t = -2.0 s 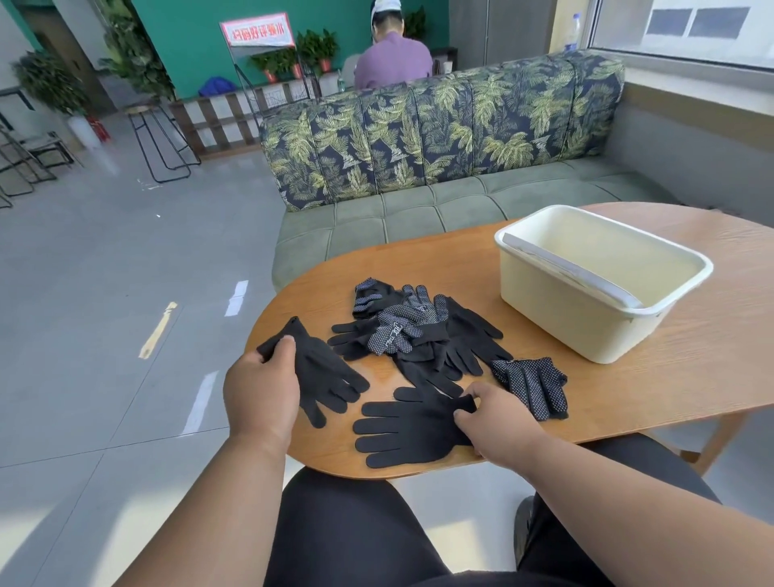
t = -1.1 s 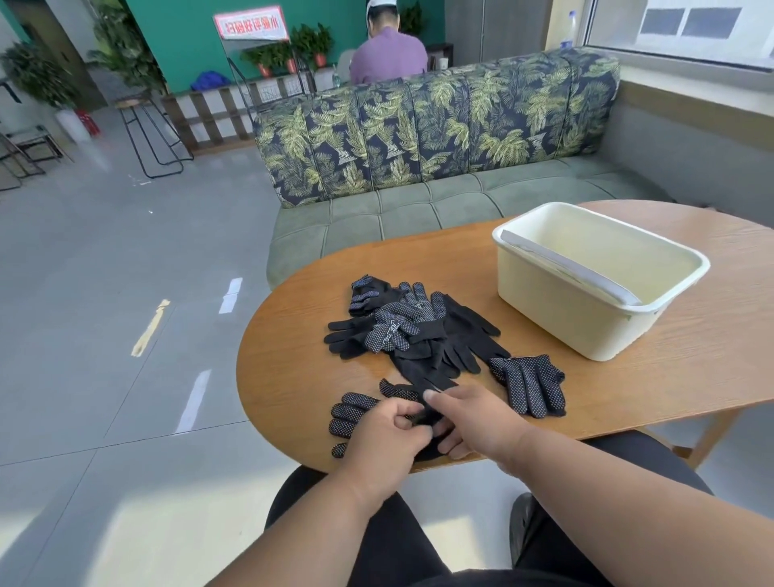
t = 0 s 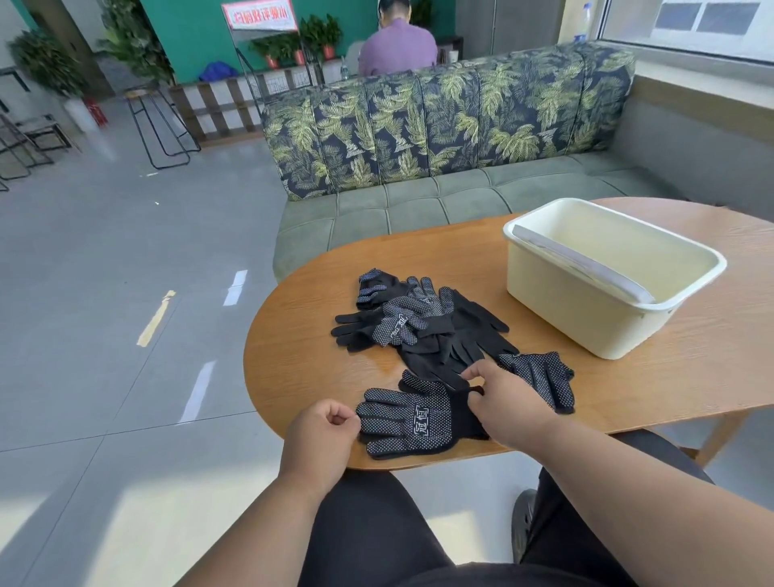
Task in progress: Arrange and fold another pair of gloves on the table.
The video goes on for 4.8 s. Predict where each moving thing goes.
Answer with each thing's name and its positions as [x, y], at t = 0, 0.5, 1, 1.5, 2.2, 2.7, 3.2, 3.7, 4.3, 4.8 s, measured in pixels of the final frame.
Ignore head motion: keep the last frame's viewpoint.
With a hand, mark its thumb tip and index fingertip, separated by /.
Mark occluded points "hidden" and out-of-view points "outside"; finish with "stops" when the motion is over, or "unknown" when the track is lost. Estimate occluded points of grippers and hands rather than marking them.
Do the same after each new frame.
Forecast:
left hand: [356, 417]/[357, 422] [370, 430]/[362, 417] [363, 429]/[360, 430] [367, 425]/[369, 427] [355, 388]/[349, 390] [361, 402]/[354, 400] [355, 395]/[358, 404] [360, 401]/[355, 396] [376, 392]/[374, 379] [370, 385]/[370, 389]
right hand: [475, 391]/[462, 375] [476, 391]/[464, 375] [474, 391]/[467, 382] [461, 391]/[468, 391] [452, 399]/[445, 375] [456, 400]/[436, 376] [459, 409]/[432, 375] [455, 410]/[428, 371] stops

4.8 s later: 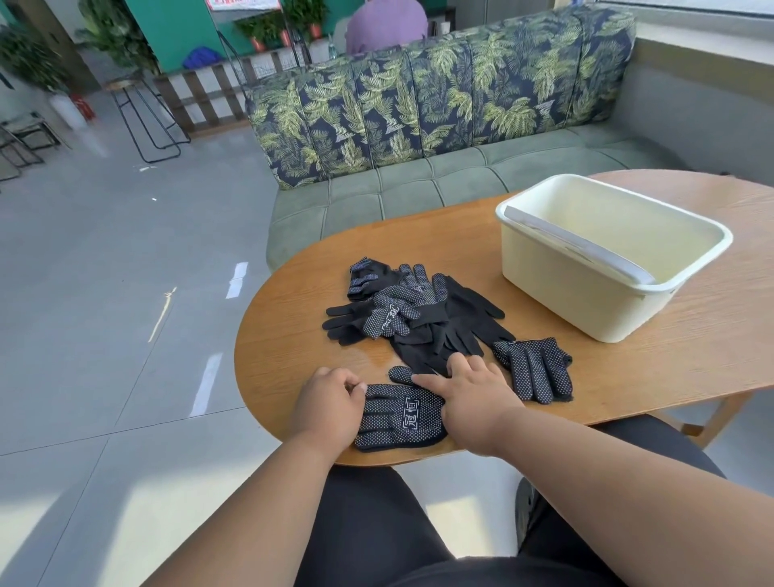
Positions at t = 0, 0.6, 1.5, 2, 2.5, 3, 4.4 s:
black dotted work glove: [405, 413] [420, 409] [418, 412] [412, 415] [410, 415] [411, 413] [426, 403]
left hand: [361, 379]/[362, 383] [408, 388]/[404, 355] [400, 382]/[386, 359] [397, 367]/[395, 372] [395, 362]/[395, 350] [403, 363]/[407, 360] [437, 402]/[432, 369]
right hand: [452, 405]/[416, 362] [452, 394]/[432, 366] [452, 399]/[437, 375] [453, 396]/[436, 383] [451, 398]/[437, 381] [452, 397]/[438, 372] [454, 397]/[441, 370]

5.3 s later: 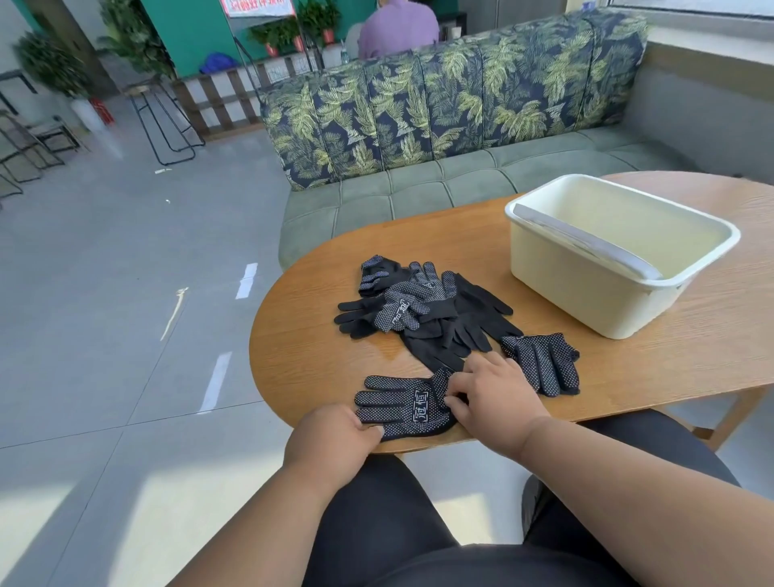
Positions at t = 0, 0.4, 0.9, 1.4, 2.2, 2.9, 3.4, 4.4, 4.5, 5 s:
black dotted work glove: [412, 405] [417, 405] [414, 403] [423, 397] [450, 386] [439, 389] [423, 393] [405, 382] [408, 382] [407, 395]
left hand: [378, 422]/[361, 434] [381, 425]/[375, 434] [387, 436]/[392, 412] [400, 398]/[393, 408] [438, 416]/[435, 382] [434, 421]/[427, 409] [433, 423]/[425, 424] [392, 390]/[394, 385] [404, 399]/[403, 393] [409, 422]/[398, 377]
right hand: [444, 393]/[447, 394] [444, 395]/[448, 394] [420, 424]/[451, 391] [421, 422]/[450, 391] [472, 425]/[450, 390] [466, 395]/[447, 395] [433, 403]/[441, 396] [415, 384]/[408, 362] [419, 386]/[409, 373] [432, 414]/[422, 380]

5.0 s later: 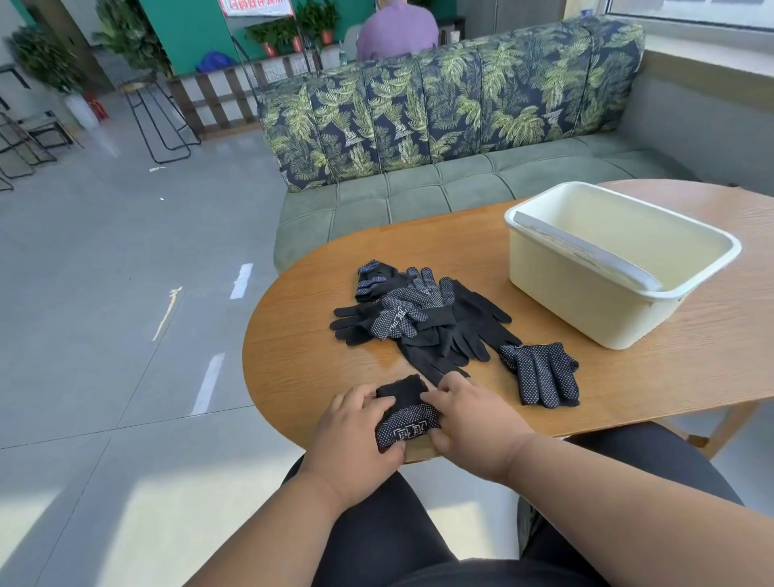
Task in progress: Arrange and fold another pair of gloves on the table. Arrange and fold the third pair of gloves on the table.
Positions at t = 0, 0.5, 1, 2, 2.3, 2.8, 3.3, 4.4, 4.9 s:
black dotted work glove: [406, 414] [426, 384] [542, 347] [541, 361] [547, 357] stops
black dotted work glove: [397, 316] [397, 316] [397, 316] [397, 316] [397, 316] [402, 318] [401, 367] [376, 382] [387, 390]
left hand: [406, 434]/[395, 387] [414, 395]/[415, 405] [416, 383]/[419, 389] [415, 397]/[418, 397] [411, 385]/[415, 380] [387, 352]/[392, 339] [368, 368]/[348, 367] [432, 409]/[428, 390] [444, 414]/[439, 394]
right hand: [430, 425]/[420, 389] [432, 392]/[444, 384] [535, 336]/[535, 340] [542, 351]/[564, 328] [505, 357]/[502, 345] [495, 369]/[490, 367] [467, 376]/[471, 378] [454, 379]/[478, 391] [447, 375]/[475, 393]

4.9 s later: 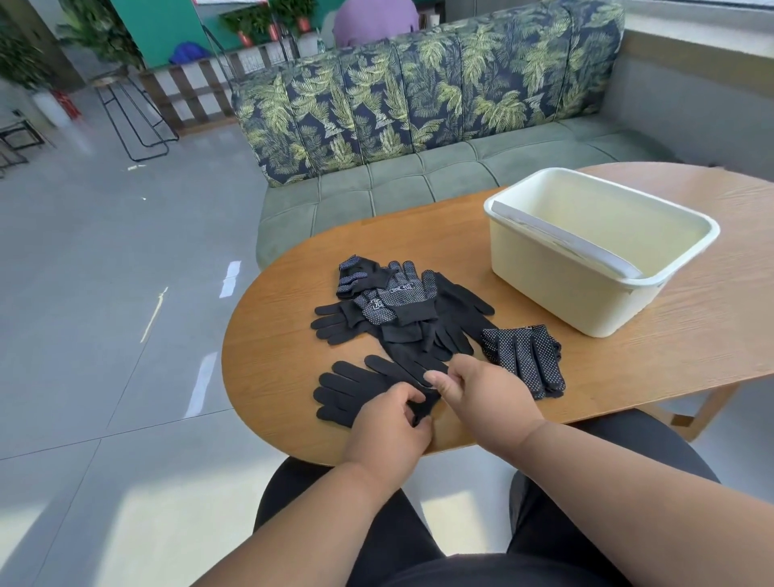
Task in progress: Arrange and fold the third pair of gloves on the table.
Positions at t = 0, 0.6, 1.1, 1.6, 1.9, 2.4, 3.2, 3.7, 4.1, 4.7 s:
black dotted work glove: [369, 390] [409, 416] [409, 413] [389, 410] [390, 413] [407, 441] hidden hidden hidden hidden
black dotted work glove: [406, 294] [406, 294] [406, 289] [340, 311] [332, 331] [384, 413] [380, 424] [389, 420] stops
left hand: [427, 412]/[422, 391] [408, 370]/[402, 361] [414, 343]/[409, 315] [312, 301]/[309, 290] [339, 339]/[331, 316] [356, 402]/[366, 396] [330, 394]/[333, 397] [337, 389]/[333, 379] [335, 404]/[331, 408] [338, 397]/[339, 401]
right hand: [428, 372]/[457, 390] [447, 361]/[452, 373] [446, 363]/[453, 379] [441, 399]/[436, 380] [440, 398]/[434, 381] [428, 392]/[445, 406] [447, 420]/[465, 424] [446, 408]/[472, 420] [442, 408]/[443, 395] [448, 403]/[437, 382]

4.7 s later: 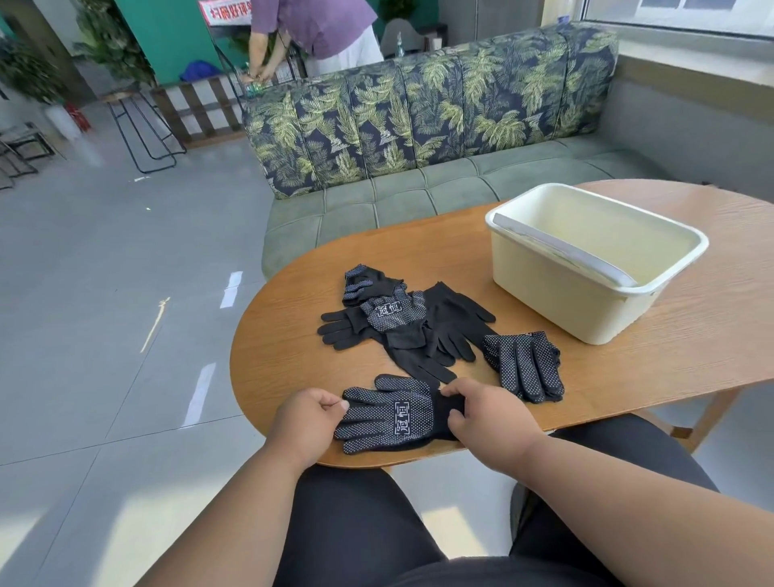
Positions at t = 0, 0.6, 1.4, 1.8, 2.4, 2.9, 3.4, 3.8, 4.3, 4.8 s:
left hand: [344, 399]/[345, 404] [344, 386]/[343, 409] [344, 423]/[333, 425] [334, 414]/[334, 424] [356, 434]/[345, 432] [366, 434]/[354, 433] [365, 432]/[352, 431] [358, 429]/[345, 444] [353, 421]/[342, 440] [350, 423]/[339, 441]
right hand: [451, 406]/[441, 386] [450, 408]/[442, 390] [449, 406]/[443, 389] [449, 406]/[443, 390] [438, 408]/[442, 388] [441, 408]/[442, 387] [440, 409]/[441, 387] [441, 409]/[443, 388] [438, 410]/[440, 387] [419, 426]/[440, 388]

